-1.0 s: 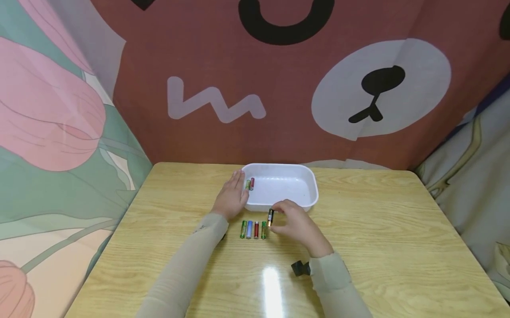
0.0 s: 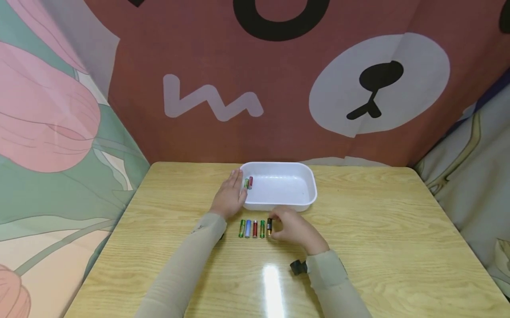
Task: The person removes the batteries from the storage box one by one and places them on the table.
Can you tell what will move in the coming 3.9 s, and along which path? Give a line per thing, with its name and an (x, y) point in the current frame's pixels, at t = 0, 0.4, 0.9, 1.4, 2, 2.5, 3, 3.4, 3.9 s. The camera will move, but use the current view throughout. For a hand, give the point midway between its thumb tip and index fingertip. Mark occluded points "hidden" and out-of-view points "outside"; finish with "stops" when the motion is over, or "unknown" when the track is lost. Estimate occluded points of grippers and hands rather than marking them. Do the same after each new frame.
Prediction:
right hand: (271, 229) (270, 230) (271, 230) (270, 231) (270, 230) (270, 230) (268, 221) (268, 211) (266, 196)

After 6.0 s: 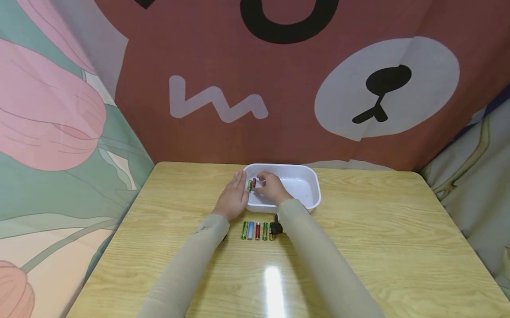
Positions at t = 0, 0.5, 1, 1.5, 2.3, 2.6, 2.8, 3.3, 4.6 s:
pinkish red battery: (253, 184) (253, 184) (254, 184) (255, 184) (255, 183) (256, 182) (256, 182) (258, 177) (265, 189)
right hand: (258, 183) (257, 185) (256, 185) (256, 187) (257, 187) (258, 185) (258, 185) (260, 180) (268, 191)

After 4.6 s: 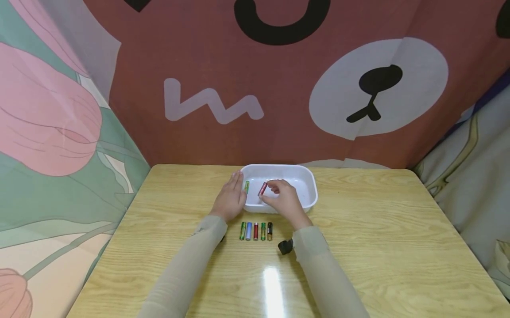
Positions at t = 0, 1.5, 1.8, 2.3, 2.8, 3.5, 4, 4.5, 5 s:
pinkish red battery: (262, 189) (273, 212) (277, 218) (281, 223) (278, 231) stops
right hand: (265, 191) (277, 215) (279, 220) (283, 226) (281, 232) stops

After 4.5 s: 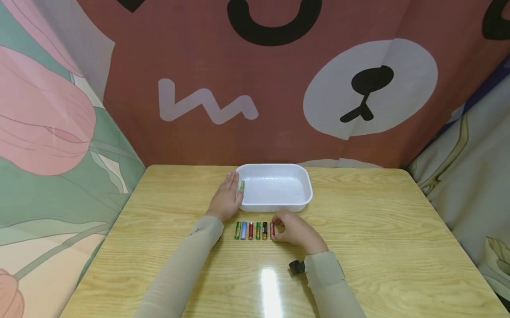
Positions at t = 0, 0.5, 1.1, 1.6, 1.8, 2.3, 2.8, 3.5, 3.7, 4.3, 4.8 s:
right hand: (273, 233) (274, 232) (274, 226) (274, 217) (275, 211) (274, 194) (267, 189) (258, 183) (255, 184) (249, 188) (247, 187)

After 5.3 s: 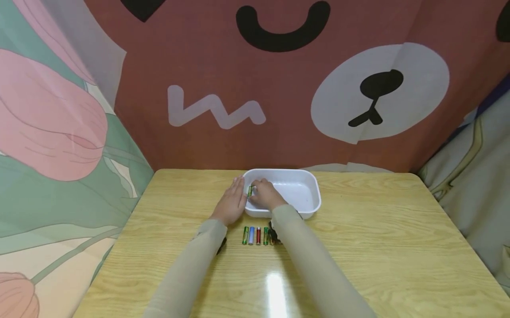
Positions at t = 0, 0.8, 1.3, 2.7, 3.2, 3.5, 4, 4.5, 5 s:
green battery: (249, 191) (250, 193) (251, 194) (259, 199) (264, 209) (268, 211) (274, 218) (281, 221) (285, 230)
right hand: (252, 192) (252, 196) (253, 195) (262, 200) (267, 210) (271, 214) (277, 219) (284, 223) (287, 231)

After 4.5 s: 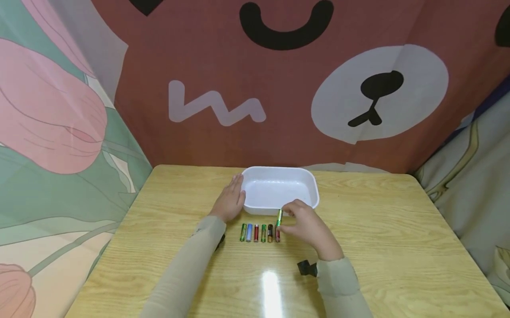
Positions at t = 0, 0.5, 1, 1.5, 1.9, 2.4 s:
green battery: (280, 218) (283, 228) (285, 232) stops
right hand: (282, 221) (286, 229) (289, 233) stops

